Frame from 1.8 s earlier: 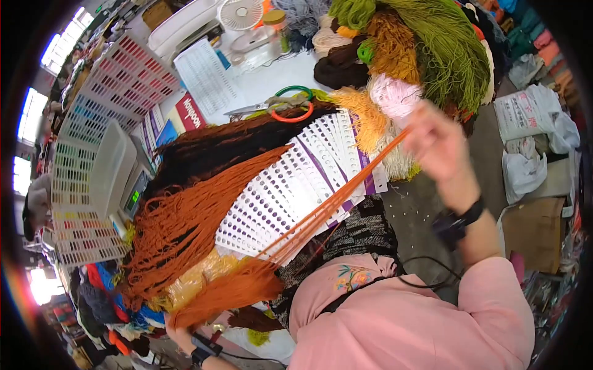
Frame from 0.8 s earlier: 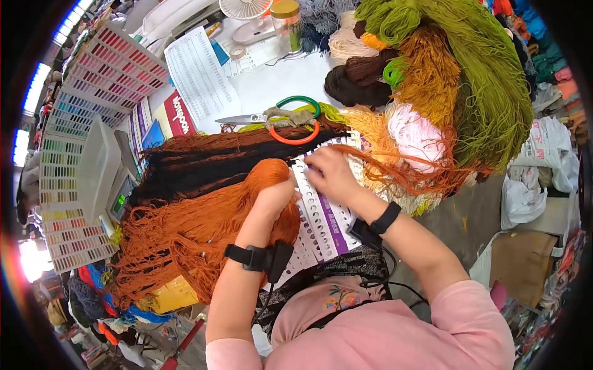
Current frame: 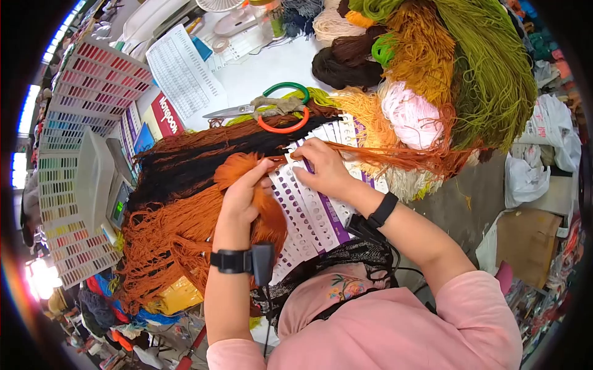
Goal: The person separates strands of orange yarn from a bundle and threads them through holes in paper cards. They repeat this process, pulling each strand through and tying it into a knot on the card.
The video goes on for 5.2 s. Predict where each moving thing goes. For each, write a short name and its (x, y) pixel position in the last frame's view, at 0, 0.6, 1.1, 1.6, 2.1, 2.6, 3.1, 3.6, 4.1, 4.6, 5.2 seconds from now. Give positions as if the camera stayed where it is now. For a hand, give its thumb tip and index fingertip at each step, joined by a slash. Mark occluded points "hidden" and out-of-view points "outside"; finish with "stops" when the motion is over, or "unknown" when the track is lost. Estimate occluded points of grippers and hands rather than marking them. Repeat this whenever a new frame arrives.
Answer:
orange yarn bundle: (259, 194) (217, 232) (166, 333) (228, 322) (221, 328) (225, 329) (226, 326) (227, 327) stops
orange yarn strands: (380, 155) (256, 174) (205, 198) hidden hidden hidden hidden hidden hidden hidden hidden
left hand: (264, 162)/(272, 159) (179, 192)/(183, 202) (94, 335)/(93, 323) (211, 311)/(233, 289) (221, 318)/(235, 303) (208, 317)/(224, 302) (229, 317)/(228, 304) (225, 316)/(229, 305) (212, 323)/(228, 301) (208, 322)/(228, 300) (209, 324)/(223, 299)
right hand: (302, 169)/(299, 155) (294, 171)/(296, 155) (293, 174)/(295, 156) (243, 305)/(243, 303) (239, 320)/(239, 321) (238, 320)/(237, 321) (241, 319)/(243, 325) (243, 318)/(241, 318) (236, 324)/(234, 322) (237, 325)/(237, 325) (236, 317)/(240, 322)

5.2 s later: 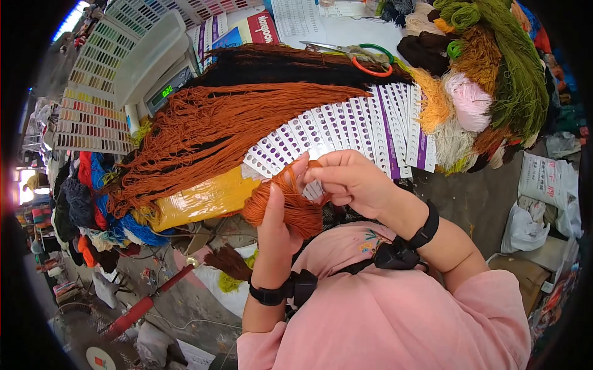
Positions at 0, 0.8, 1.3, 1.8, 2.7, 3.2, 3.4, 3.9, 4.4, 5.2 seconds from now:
orange yarn bundle: (285, 203) (278, 202) (279, 203) (199, 242) (362, 95) (361, 94) (357, 96) (370, 95) (292, 132) (251, 135)
orange yarn strands: hidden (311, 167) (326, 182) (468, 143) (442, 137) (437, 138) (434, 138) (433, 136) (328, 91) (304, 79)
left hand: (269, 183)/(300, 159) (282, 178)/(295, 157) (281, 177)/(289, 191) (141, 243)/(142, 237) (385, 101)/(385, 105) (384, 93)/(384, 101) (373, 80)/(375, 87) (388, 82)/(392, 83) (267, 66)/(268, 73) (211, 51)/(213, 59)
right hand: (317, 174)/(318, 184) (308, 180)/(309, 186) (359, 176)/(365, 183) (554, 133)/(553, 122) (399, 92)/(400, 88) (395, 104)/(395, 91) (394, 106)/(394, 92) (403, 95)/(402, 85) (383, 105)/(388, 92) (383, 101)/(388, 89)

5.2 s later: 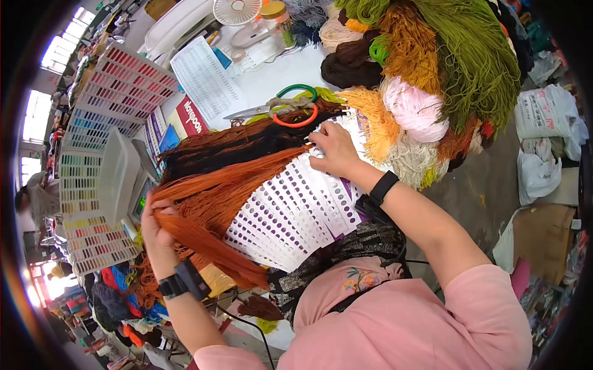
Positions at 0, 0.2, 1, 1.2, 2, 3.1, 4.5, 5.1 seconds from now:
orange yarn bundle: (208, 245) (186, 285) (235, 295) (229, 302) (234, 306) (237, 308) stops
orange yarn strands: (232, 173) (220, 188) hidden hidden hidden hidden hidden hidden
left hand: (147, 192)/(151, 199) (130, 251)/(136, 243) (247, 286)/(254, 266) (234, 289)/(245, 271) (223, 293)/(239, 277) (226, 295)/(240, 282) (225, 295)/(238, 275) (221, 296)/(235, 279)
right hand: (315, 157)/(316, 141) (314, 159)/(314, 141) (255, 284)/(252, 286) (256, 285)/(251, 287) (249, 289)/(245, 289) (249, 296)/(252, 299) (243, 296)/(241, 295) (254, 290)/(252, 290)

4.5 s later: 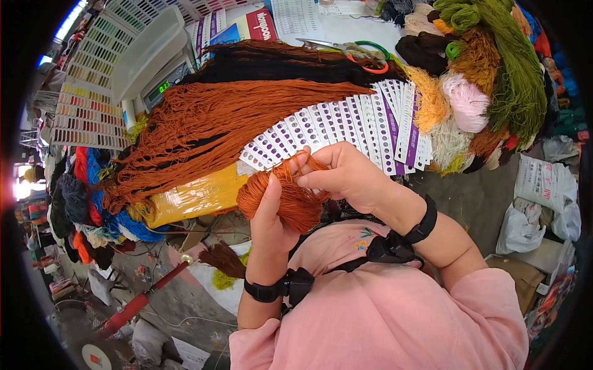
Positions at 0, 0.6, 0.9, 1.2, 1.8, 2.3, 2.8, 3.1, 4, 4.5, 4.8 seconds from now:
orange yarn bundle: (283, 198) (282, 197) (285, 197) (287, 197) (272, 205) (187, 234) (359, 91) (362, 95) (366, 104) (359, 113) (248, 138)
orange yarn strands: hidden (316, 163) (324, 168) (323, 172) (356, 182) (496, 149) (455, 135) (453, 131) (446, 130) (422, 107) (300, 83)
left hand: (270, 176)/(298, 156) (264, 175)/(295, 158) (267, 174)/(300, 157) (278, 177)/(302, 159) (229, 166)/(239, 174) (126, 216)/(125, 206) (384, 89)/(384, 91) (384, 99)/(382, 105) (378, 82)/(379, 84) (368, 79)/(365, 85) (206, 48)/(209, 53)
right hand: (302, 179)/(297, 178) (321, 174)/(315, 176) (324, 187)/(322, 189) (323, 192)/(319, 191) (406, 175)/(400, 176) (566, 146)/(566, 136) (402, 83)/(402, 84) (402, 95)/(404, 90) (397, 104)/(399, 92) (393, 103)/(397, 91) (389, 104)/(394, 92)

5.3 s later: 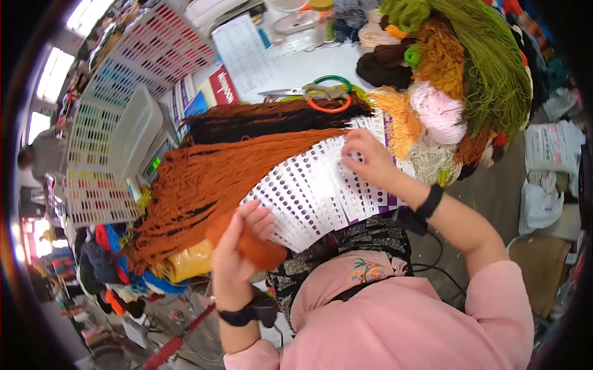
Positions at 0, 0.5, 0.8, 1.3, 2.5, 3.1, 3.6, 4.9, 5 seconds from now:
orange yarn bundle: (252, 245) (248, 260) (248, 268) (250, 265) (250, 266) (254, 262) (257, 265) (250, 265) (250, 265)
left hand: (233, 216)/(253, 202) (258, 244)/(278, 227) (249, 247)/(271, 232) (258, 248)/(271, 235) (251, 248)/(268, 232) (261, 244)/(271, 232) (241, 248)/(272, 232) (259, 250)/(267, 232) (259, 250)/(268, 232)
right hand: (343, 163)/(345, 152) (285, 239)/(283, 244) (277, 252)/(275, 254) (283, 249)/(281, 254) (274, 250)/(268, 249) (277, 266)/(280, 266) (274, 251)/(275, 255) (280, 247)/(269, 242) (277, 249)/(267, 245)

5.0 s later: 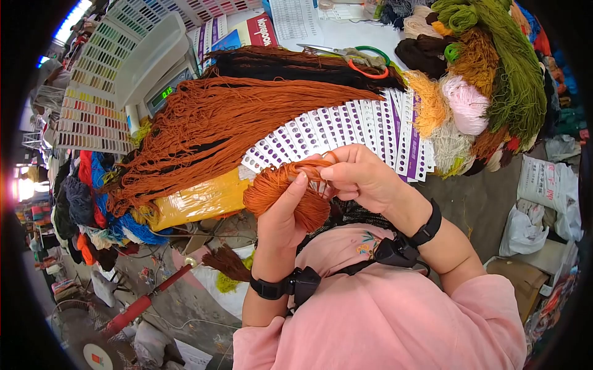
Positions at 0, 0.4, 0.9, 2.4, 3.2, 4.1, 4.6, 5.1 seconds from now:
orange yarn bundle: (283, 194) (284, 196) (282, 194) (232, 245) (203, 234) (362, 103) (366, 99) (368, 103)
orange yarn strands: (318, 164) (320, 167) (321, 167) (448, 168) (483, 180) (486, 124) (478, 124) (475, 126)
left hand: (301, 174)/(312, 157) (289, 171)/(309, 161) (295, 175)/(308, 162) (151, 241)/(152, 235) (112, 247)/(112, 238) (394, 104)/(393, 112) (397, 97)/(398, 102) (387, 90)/(386, 92)
right hand: (327, 175)/(311, 171) (324, 179)/(308, 174) (327, 180)/(312, 179) (533, 132)/(531, 130) (580, 174)/(581, 178) (412, 95)/(414, 95) (404, 111)/(406, 94) (404, 110)/(407, 98)

